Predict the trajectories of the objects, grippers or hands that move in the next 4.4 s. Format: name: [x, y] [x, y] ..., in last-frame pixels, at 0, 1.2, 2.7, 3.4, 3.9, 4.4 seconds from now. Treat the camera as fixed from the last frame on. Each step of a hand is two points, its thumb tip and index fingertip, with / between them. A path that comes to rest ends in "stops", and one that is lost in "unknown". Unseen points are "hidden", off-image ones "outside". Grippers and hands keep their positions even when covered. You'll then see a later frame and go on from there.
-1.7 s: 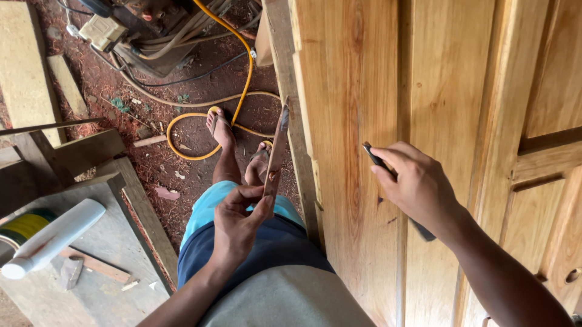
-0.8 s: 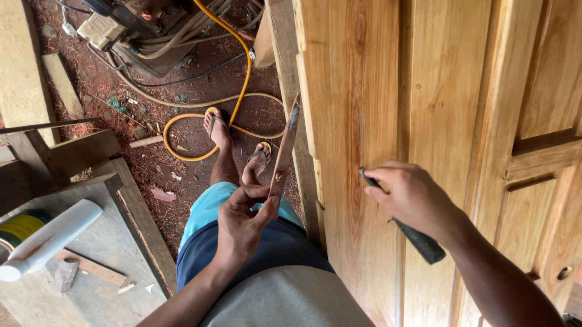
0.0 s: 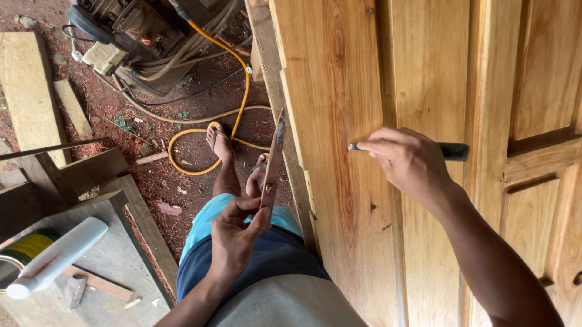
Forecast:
pointed wooden stick with filler: [274, 163] [280, 162] [349, 99] [243, 76] [256, 78] [258, 80]
black-handled chisel: [409, 150] [401, 212] [353, 172] [405, 113] [406, 120] [411, 119]
left hand: [266, 210]/[263, 207] [269, 210]/[265, 207] [311, 142]/[311, 139] [239, 119]/[233, 115] [247, 124]/[242, 119] [248, 129]/[244, 123]
right hand: [372, 149]/[360, 143] [378, 188]/[372, 170] [333, 156]/[333, 139] [373, 120]/[361, 120] [374, 126]/[360, 124] [375, 121]/[362, 115]

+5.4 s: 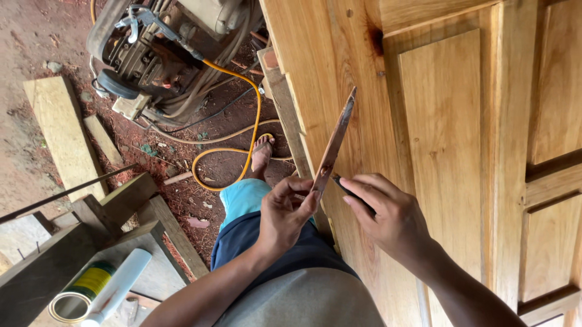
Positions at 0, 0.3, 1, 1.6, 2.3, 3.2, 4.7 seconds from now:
pointed wooden stick with filler: [332, 147] [347, 150] [283, 142] [286, 144] [312, 136] [331, 130] [314, 139]
black-handled chisel: [371, 211] [375, 212] [418, 169] [420, 175] [398, 222] [425, 181] [416, 189]
left hand: [317, 196]/[313, 186] [326, 200]/[323, 192] [279, 188]/[274, 181] [282, 189]/[276, 182] [303, 188]/[296, 180] [315, 189]/[311, 180] [304, 190]/[297, 181]
right hand: [346, 196]/[341, 183] [352, 197]/[343, 189] [387, 172]/[374, 171] [388, 173]/[377, 171] [372, 198]/[367, 189] [396, 179]/[387, 171] [391, 188]/[381, 182]

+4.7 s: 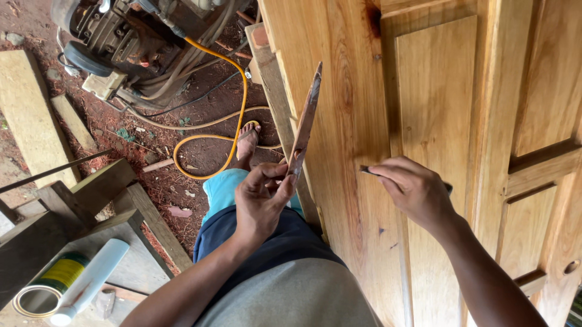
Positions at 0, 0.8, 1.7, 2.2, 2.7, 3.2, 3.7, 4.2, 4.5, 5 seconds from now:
pointed wooden stick with filler: [305, 125] [305, 131] [308, 131] [317, 132] [338, 149] [307, 123] [302, 124] [299, 124] [234, 116] [225, 169]
black-handled chisel: [406, 179] [378, 221] [411, 195] [391, 230] [366, 217] [414, 183] [419, 198] [389, 240] [444, 259] [377, 284]
left hand: [293, 178]/[286, 169] [293, 183]/[288, 173] [296, 186]/[289, 176] [301, 187]/[296, 178] [315, 196]/[311, 187] [296, 176]/[292, 168] [289, 178]/[283, 170] [288, 177]/[281, 167] [231, 164]/[227, 157] [221, 213]/[222, 208]
right hand: [381, 178]/[372, 171] [357, 195]/[357, 182] [381, 183]/[373, 177] [366, 202]/[359, 190] [343, 199]/[336, 188] [386, 182]/[375, 176] [386, 188]/[378, 182] [362, 212]/[355, 201] [426, 231]/[425, 208] [377, 260]/[379, 242]

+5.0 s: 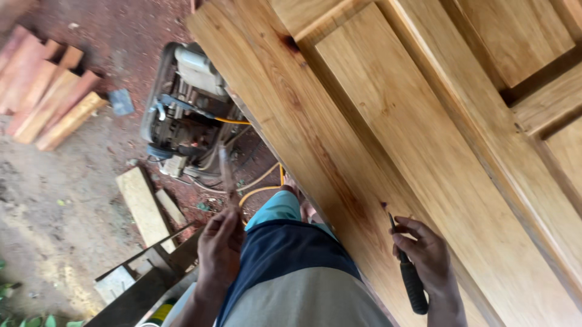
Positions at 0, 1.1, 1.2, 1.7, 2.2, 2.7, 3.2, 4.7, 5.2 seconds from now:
pointed wooden stick with filler: [228, 182] [256, 89] [250, 81] [263, 79] [260, 56] [260, 49] [256, 56] [260, 60] [275, 57]
black-handled chisel: [406, 263] [291, 150] [279, 152] [265, 98] [313, 97] [324, 88] [308, 101] [353, 47] [297, 84]
left hand: [233, 216]/[233, 212] [232, 117]/[246, 117] [228, 107]/[240, 106] [239, 109]/[243, 104] [236, 88]/[240, 83] [235, 78]/[239, 76] [232, 85]/[237, 82] [244, 92]/[246, 87] [256, 81]/[264, 82]
right hand: [396, 237]/[396, 220] [280, 142]/[275, 133] [271, 135]/[269, 132] [257, 93]/[252, 82] [303, 88]/[298, 77] [319, 80]/[314, 69] [303, 86]/[309, 70] [332, 56]/[316, 51] [280, 88]/[278, 69]

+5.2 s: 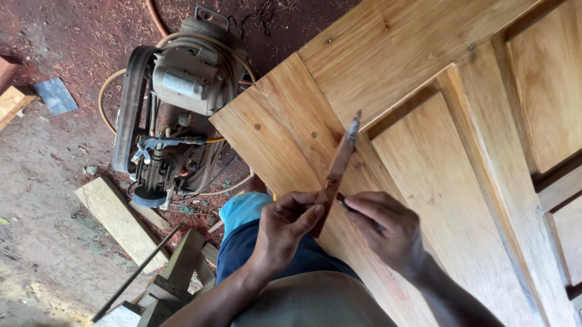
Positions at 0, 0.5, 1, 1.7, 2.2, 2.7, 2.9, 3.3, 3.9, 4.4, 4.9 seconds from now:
pointed wooden stick with filler: [336, 173] [340, 172] [313, 154] [313, 156] [310, 157] [296, 156] [287, 154] [292, 156] [286, 167] [230, 171] [117, 171]
black-handled chisel: [375, 225] [379, 224] [406, 193] [400, 190] [391, 211] [427, 177] [426, 154] [415, 186] [326, 228] [397, 200] [435, 255]
left hand: [320, 209]/[323, 201] [323, 214]/[323, 204] [299, 207]/[298, 194] [301, 209]/[300, 196] [299, 207]/[297, 196] [286, 205]/[284, 193] [277, 203]/[276, 192] [288, 204]/[281, 191] [281, 219]/[274, 208] [236, 216]/[231, 206] [152, 222]/[151, 217]
right hand: [347, 214]/[349, 201] [360, 210]/[352, 198] [391, 181]/[381, 168] [382, 179]/[374, 167] [372, 185]/[373, 169] [395, 171]/[381, 161] [396, 159]/[377, 156] [388, 175]/[380, 168] [307, 225]/[296, 219] [387, 194]/[384, 173] [447, 235]/[451, 214]

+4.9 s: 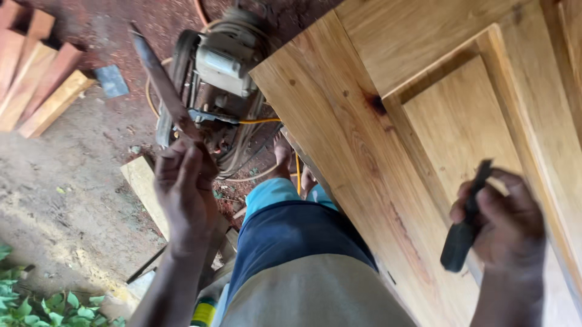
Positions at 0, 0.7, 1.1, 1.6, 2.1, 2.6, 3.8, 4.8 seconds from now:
pointed wooden stick with filler: [171, 100] [203, 202] [301, 165] [358, 137] [291, 98] [294, 99] [309, 100] [297, 88]
black-handled chisel: [468, 216] [453, 228] [502, 217] [413, 217] [444, 137] [416, 119] hidden [412, 129]
left hand: [196, 152]/[195, 148] [241, 261]/[229, 252] [313, 237]/[300, 221] [352, 197]/[341, 180] [308, 159]/[299, 144] [306, 157]/[298, 143] [320, 155]/[316, 142] [309, 152]/[299, 136]
right hand: [482, 195]/[488, 174] [449, 212]/[445, 191] [492, 198]/[496, 173] [387, 205]/[373, 196] [409, 138]/[396, 134] [388, 132]/[379, 136] unknown

